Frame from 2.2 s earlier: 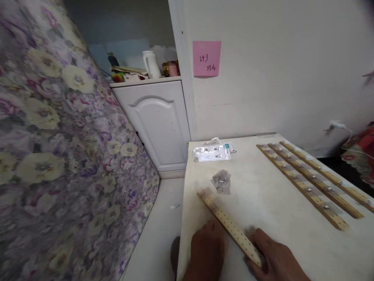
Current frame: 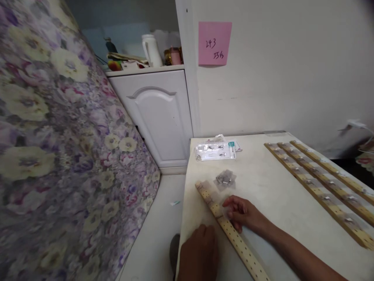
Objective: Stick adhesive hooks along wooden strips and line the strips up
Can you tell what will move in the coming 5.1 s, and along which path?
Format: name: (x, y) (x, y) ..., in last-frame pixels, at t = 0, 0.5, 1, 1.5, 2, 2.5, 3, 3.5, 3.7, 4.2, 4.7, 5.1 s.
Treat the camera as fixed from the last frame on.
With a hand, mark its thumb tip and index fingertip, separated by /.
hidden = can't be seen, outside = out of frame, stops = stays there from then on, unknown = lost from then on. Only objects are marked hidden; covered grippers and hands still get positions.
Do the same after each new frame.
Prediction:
clear adhesive hook: (224, 212) (224, 214) (223, 215) (224, 216) (224, 216) (224, 216) (223, 216) (223, 217) (223, 217) (223, 217) (214, 195) (214, 195)
left hand: (211, 239)/(215, 237) (209, 246)/(216, 223) (209, 249)/(218, 225) (209, 252)/(220, 227) (211, 251)/(221, 228) (212, 251)/(221, 227) (212, 251)/(221, 227) (212, 251)/(221, 227) (211, 250)/(221, 227) (212, 249)/(221, 227) (211, 249)/(221, 227) (213, 252)/(220, 246)
right hand: (227, 214)/(224, 207) (226, 212)/(222, 207) (225, 212)/(220, 207) (226, 212)/(221, 207) (227, 212)/(221, 208) (226, 212)/(221, 208) (227, 213)/(221, 208) (226, 213)/(222, 209) (227, 213)/(222, 209) (224, 213)/(223, 207) (232, 210)/(229, 205) outside/(258, 269)

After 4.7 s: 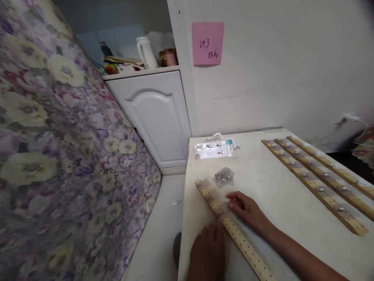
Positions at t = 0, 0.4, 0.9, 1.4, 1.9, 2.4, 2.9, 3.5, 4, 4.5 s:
perforated wooden strip: (229, 226) (230, 227) (221, 211) stops
clear adhesive hook: hidden hidden hidden hidden (225, 173) (235, 171) (229, 197) (225, 206) stops
left hand: (211, 243)/(220, 222) (214, 245)/(220, 240) (213, 244)/(220, 238) (216, 238)/(220, 235) (219, 231)/(221, 230) (224, 228)/(226, 226) (218, 227)/(221, 231) (218, 229)/(222, 230) (215, 235)/(221, 218) (216, 235)/(223, 218)
right hand: (230, 206)/(228, 201) (257, 280)/(256, 260) (243, 248)/(240, 240) (241, 203)/(240, 206) (229, 169)/(230, 172) (240, 168)/(243, 173) (236, 194)/(234, 188) (229, 203)/(230, 201) stops

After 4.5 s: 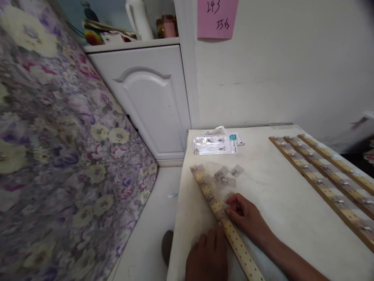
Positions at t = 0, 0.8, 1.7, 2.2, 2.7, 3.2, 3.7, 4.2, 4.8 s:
clear adhesive hook: hidden hidden hidden hidden (230, 181) (232, 179) (246, 226) (240, 240) (239, 242)
left hand: (211, 247)/(221, 226) (212, 248)/(220, 226) (212, 249)/(221, 226) (210, 247)/(220, 225) (210, 246)/(220, 229) (211, 248)/(220, 232) (211, 256)/(221, 248) (215, 273)/(228, 250) (221, 274)/(232, 247)
right hand: (228, 211)/(228, 207) (228, 212)/(229, 208) (228, 212)/(226, 207) (227, 212)/(226, 206) (237, 186)/(236, 179) (239, 184)/(240, 183) (252, 218)/(246, 214) (245, 235)/(240, 229) (245, 237)/(239, 229)

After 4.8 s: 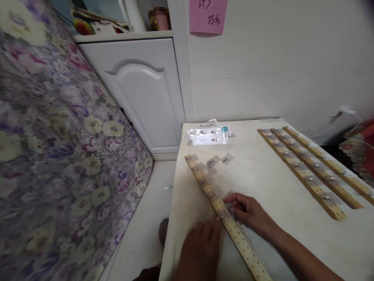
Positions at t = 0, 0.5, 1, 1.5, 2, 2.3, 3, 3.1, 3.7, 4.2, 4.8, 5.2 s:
perforated wooden strip: (221, 209) (221, 209) (221, 209) (221, 209) (221, 209) (221, 209) (221, 209) (221, 209) (217, 208) (204, 193) stops
clear adhesive hook: (226, 215) (226, 215) (225, 215) (225, 214) (225, 214) (225, 214) (209, 196) stops
right hand: (230, 210)/(226, 205) (230, 209)/(226, 205) (230, 209)/(227, 206) (229, 210)/(227, 207) (228, 210)/(227, 207) (228, 210)/(227, 208) (235, 206)/(233, 201) (241, 214)/(240, 214) (245, 260)/(242, 248) (227, 236)/(226, 228) (236, 208)/(236, 213) (225, 161)/(219, 159)

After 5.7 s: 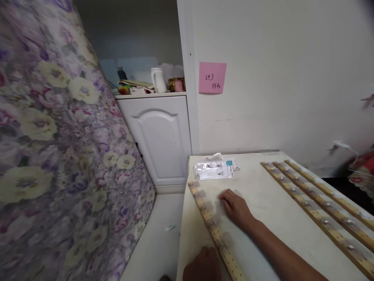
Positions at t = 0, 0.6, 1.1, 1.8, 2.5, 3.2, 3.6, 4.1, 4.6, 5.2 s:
clear adhesive hook: (224, 203) (242, 228) (242, 228) (243, 227) (243, 225) (244, 225) (249, 221) (246, 269) (243, 272) (243, 274)
clear adhesive hook: (234, 203) (251, 209) (254, 212) (260, 217) stops
left hand: (211, 262)/(215, 262) (213, 263)/(217, 265) (214, 260)/(218, 265) (218, 265)/(222, 271) (219, 268)/(222, 270) (218, 270)/(222, 274) (218, 268)/(220, 276) outside outside outside
right hand: (225, 200)/(220, 200) (254, 210)/(247, 207) (255, 209)/(253, 211) (250, 234)/(254, 239) (246, 233)/(253, 231) (251, 236)/(254, 231) (257, 231)/(259, 221) (255, 279)/(246, 255) (251, 273)/(243, 256) (249, 269)/(244, 257)

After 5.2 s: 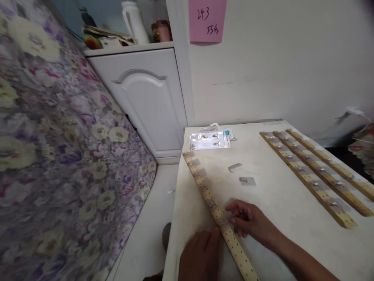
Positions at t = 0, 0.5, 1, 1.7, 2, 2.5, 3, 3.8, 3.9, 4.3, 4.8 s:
left hand: (212, 252)/(219, 230) (213, 253)/(221, 231) (215, 255)/(222, 231) (211, 252)/(221, 231) (213, 252)/(221, 231) (212, 252)/(221, 231) (211, 251)/(221, 231) (213, 253)/(221, 232) (212, 254)/(221, 232) (212, 251)/(220, 231) (204, 247)/(212, 243)
right hand: (232, 222)/(228, 213) (232, 222)/(228, 214) (233, 222)/(229, 214) (233, 223)/(229, 214) (233, 223)/(229, 215) (233, 223)/(230, 215) (232, 223)/(229, 215) (227, 218)/(228, 217) (227, 218)/(229, 216) (231, 212)/(230, 210) (252, 187)/(250, 176)

